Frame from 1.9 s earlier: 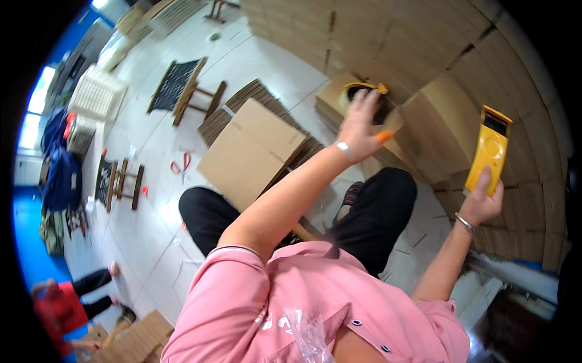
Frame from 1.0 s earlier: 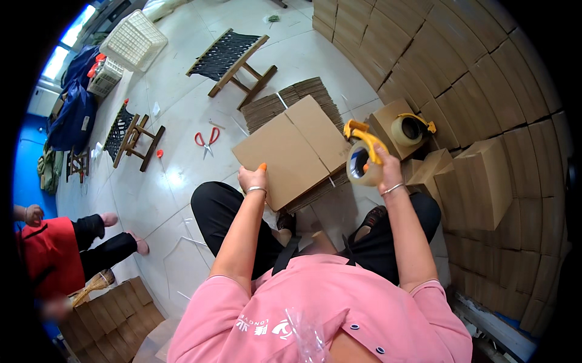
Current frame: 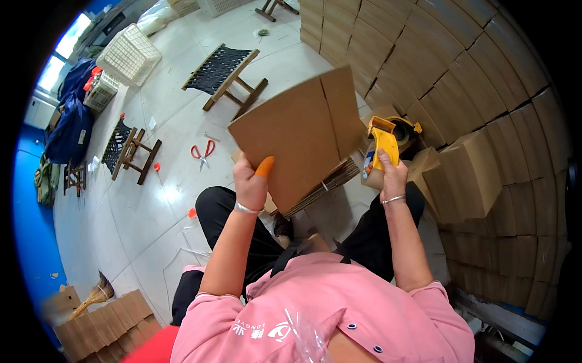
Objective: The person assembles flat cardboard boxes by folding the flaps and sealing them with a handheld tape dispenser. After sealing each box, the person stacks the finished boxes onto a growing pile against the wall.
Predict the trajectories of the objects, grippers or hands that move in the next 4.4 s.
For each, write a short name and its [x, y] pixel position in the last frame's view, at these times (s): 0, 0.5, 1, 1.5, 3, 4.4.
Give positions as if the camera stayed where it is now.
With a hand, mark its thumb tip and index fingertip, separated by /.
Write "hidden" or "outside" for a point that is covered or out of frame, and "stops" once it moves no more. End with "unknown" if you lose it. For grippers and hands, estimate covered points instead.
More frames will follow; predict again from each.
yellow tape dispenser: [381, 150] [340, 140] [303, 136] [318, 133] [358, 128] [364, 115]
brown cardboard box: [298, 134] [302, 142] [277, 146] [268, 152] [289, 142] [282, 142]
left hand: [268, 160]/[266, 151] [298, 202]/[298, 172] [300, 104]/[282, 80] [261, 122]/[258, 87] [301, 158]/[270, 124] [282, 113]/[275, 100]
right hand: [378, 148]/[376, 151] [330, 144]/[338, 150] [287, 149]/[303, 147] [311, 155]/[329, 145] [333, 125]/[350, 141] [377, 114]/[371, 121]

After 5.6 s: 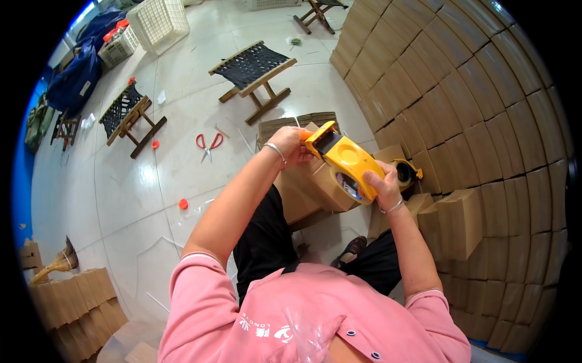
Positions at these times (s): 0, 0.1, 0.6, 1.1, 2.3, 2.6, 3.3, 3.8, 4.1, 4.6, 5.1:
yellow tape dispenser: [346, 163] [346, 164] [353, 168] [342, 162] [348, 210] [351, 205] [361, 205] [368, 204] [358, 189] [334, 187] [370, 202]
brown cardboard box: [326, 180] [326, 180] [326, 180] [326, 180] [350, 180] [359, 182] [491, 212] [482, 211] stops
brown cardboard box: [296, 195] [296, 195] [296, 195] [296, 195] [296, 195] [296, 195] [296, 195] [296, 195] [302, 173] [301, 171] [296, 162]
left hand: [312, 131]/[316, 136] [313, 129]/[315, 132] [283, 122]/[284, 122] [283, 138]/[273, 126] [313, 194]/[349, 156] [339, 217]/[359, 201] [472, 253]/[487, 254] [289, 142]/[267, 131] [272, 163]/[250, 155] [270, 159]/[252, 158] [260, 145]/[258, 146]
right hand: [365, 173]/[360, 169] [363, 175]/[359, 170] [372, 180]/[366, 175] [360, 176]/[357, 171] [346, 211]/[356, 214] [344, 214]/[352, 215] [369, 215]/[376, 206] [368, 209]/[368, 213] [359, 196]/[360, 201] [334, 193]/[338, 197] [385, 206]/[375, 206]

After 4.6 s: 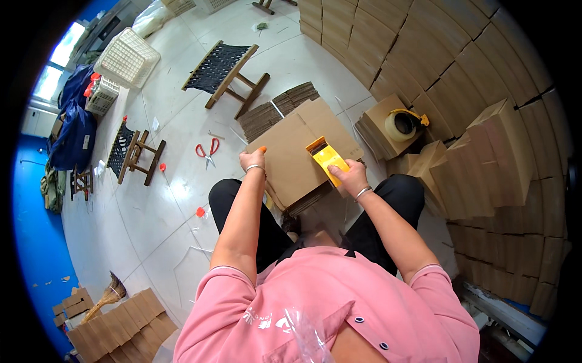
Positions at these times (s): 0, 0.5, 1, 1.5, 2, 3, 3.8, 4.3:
yellow tape dispenser: [328, 161] [364, 170] [349, 153] [334, 147] [364, 122] [353, 101] [371, 126] [377, 131]
brown cardboard box: [296, 152] [280, 147] [323, 152] [312, 152] [301, 146] [301, 143] [309, 149] [308, 155]
left hand: [262, 149]/[246, 154] [244, 141]/[243, 141] [323, 215]/[323, 181] [327, 108]/[317, 82] [262, 137]/[270, 101] [258, 124]/[256, 121] [286, 143]/[279, 143] [282, 126]/[277, 129]
right hand: [329, 167]/[337, 170] [380, 170]/[373, 172] [330, 160]/[342, 162] [314, 158]/[332, 158] [352, 143]/[370, 137] [337, 120]/[356, 113] [341, 144]/[374, 142] [386, 125]/[383, 132]

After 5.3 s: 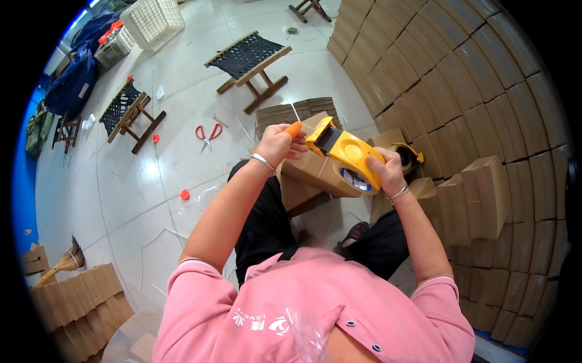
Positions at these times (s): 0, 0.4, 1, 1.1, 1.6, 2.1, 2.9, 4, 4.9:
yellow tape dispenser: [348, 156] [349, 157] [350, 158] [351, 158] [352, 159] [345, 159] [333, 148] [368, 177] [368, 179]
brown cardboard box: [318, 171] [318, 171] [318, 171] [318, 171] [318, 171] [318, 171] [324, 172] [330, 159] [510, 185]
left hand: [298, 127]/[304, 134] [313, 130]/[316, 135] [318, 130]/[325, 139] [316, 129]/[325, 139] [271, 121]/[273, 131] [271, 144]/[274, 154] [302, 174]/[313, 124] [351, 204]/[373, 180] [492, 237]/[512, 242]
right hand: [367, 158]/[364, 162] [367, 161]/[366, 166] [370, 165]/[367, 164] [370, 165]/[366, 164] [371, 162]/[371, 166] [364, 164]/[369, 167] [346, 145]/[348, 148] [364, 191]/[367, 191] [376, 187]/[381, 188]

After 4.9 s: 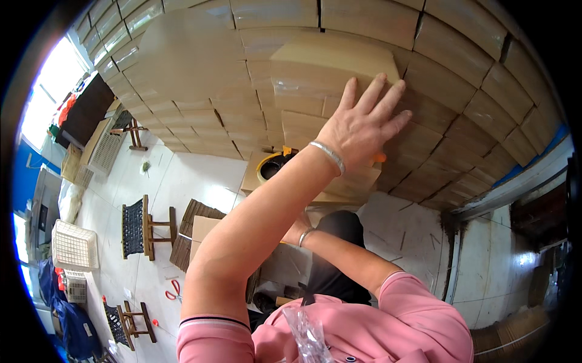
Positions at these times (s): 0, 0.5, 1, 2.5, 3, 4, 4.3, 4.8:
yellow tape dispenser: [255, 231] [258, 231] [231, 240] [224, 245] [227, 254] [214, 247] [223, 255] [190, 219]
brown cardboard box: [332, 80] [317, 93] stops
brown cardboard box: [206, 234] [206, 234] [208, 264] [208, 266] [205, 267] [204, 271] [198, 273] [188, 275]
left hand: [382, 147]/[409, 118] [200, 268]/[185, 277] [209, 273]/[206, 280] [198, 218]/[180, 208] [192, 229]/[175, 218] [185, 237]/[170, 226] [181, 250]/[165, 235] [175, 268]/[172, 267]
right hand: [267, 228]/[276, 220] [259, 228]/[271, 229] [233, 239]/[243, 239] [219, 260]/[233, 250] [226, 272]/[238, 257] [210, 263]/[224, 245] [235, 272]/[240, 252] [202, 239]/[207, 218]

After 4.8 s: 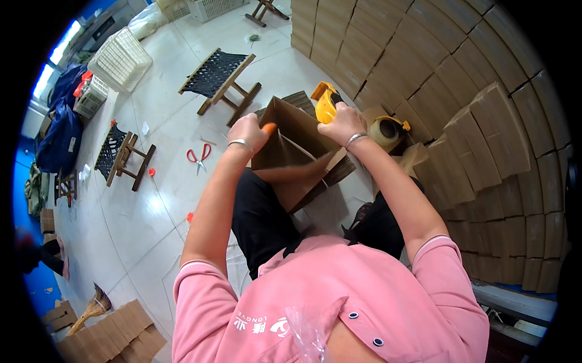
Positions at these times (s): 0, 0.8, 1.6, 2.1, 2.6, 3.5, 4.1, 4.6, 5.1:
yellow tape dispenser: [326, 103] [349, 136] [350, 141] [349, 141] [349, 141] [306, 132] [313, 134] [310, 134] [300, 136]
brown cardboard box: [293, 145] [303, 139] [305, 137] [298, 141] [307, 138] [292, 145] [277, 152] stops
left hand: [262, 131]/[256, 128] [288, 134]/[278, 111] [306, 166]/[287, 127] [301, 173]/[278, 142] [312, 149]/[301, 102] [278, 136]/[283, 119] [276, 116]/[288, 125] [271, 121]/[277, 124] [241, 122]/[244, 127]
right hand: [323, 127]/[339, 116] [331, 140]/[344, 147] [325, 148]/[351, 153] [327, 150]/[349, 152] [329, 149]/[346, 153] [329, 134]/[321, 135] [330, 138]/[328, 137] [327, 138]/[326, 139] [310, 135]/[315, 137]

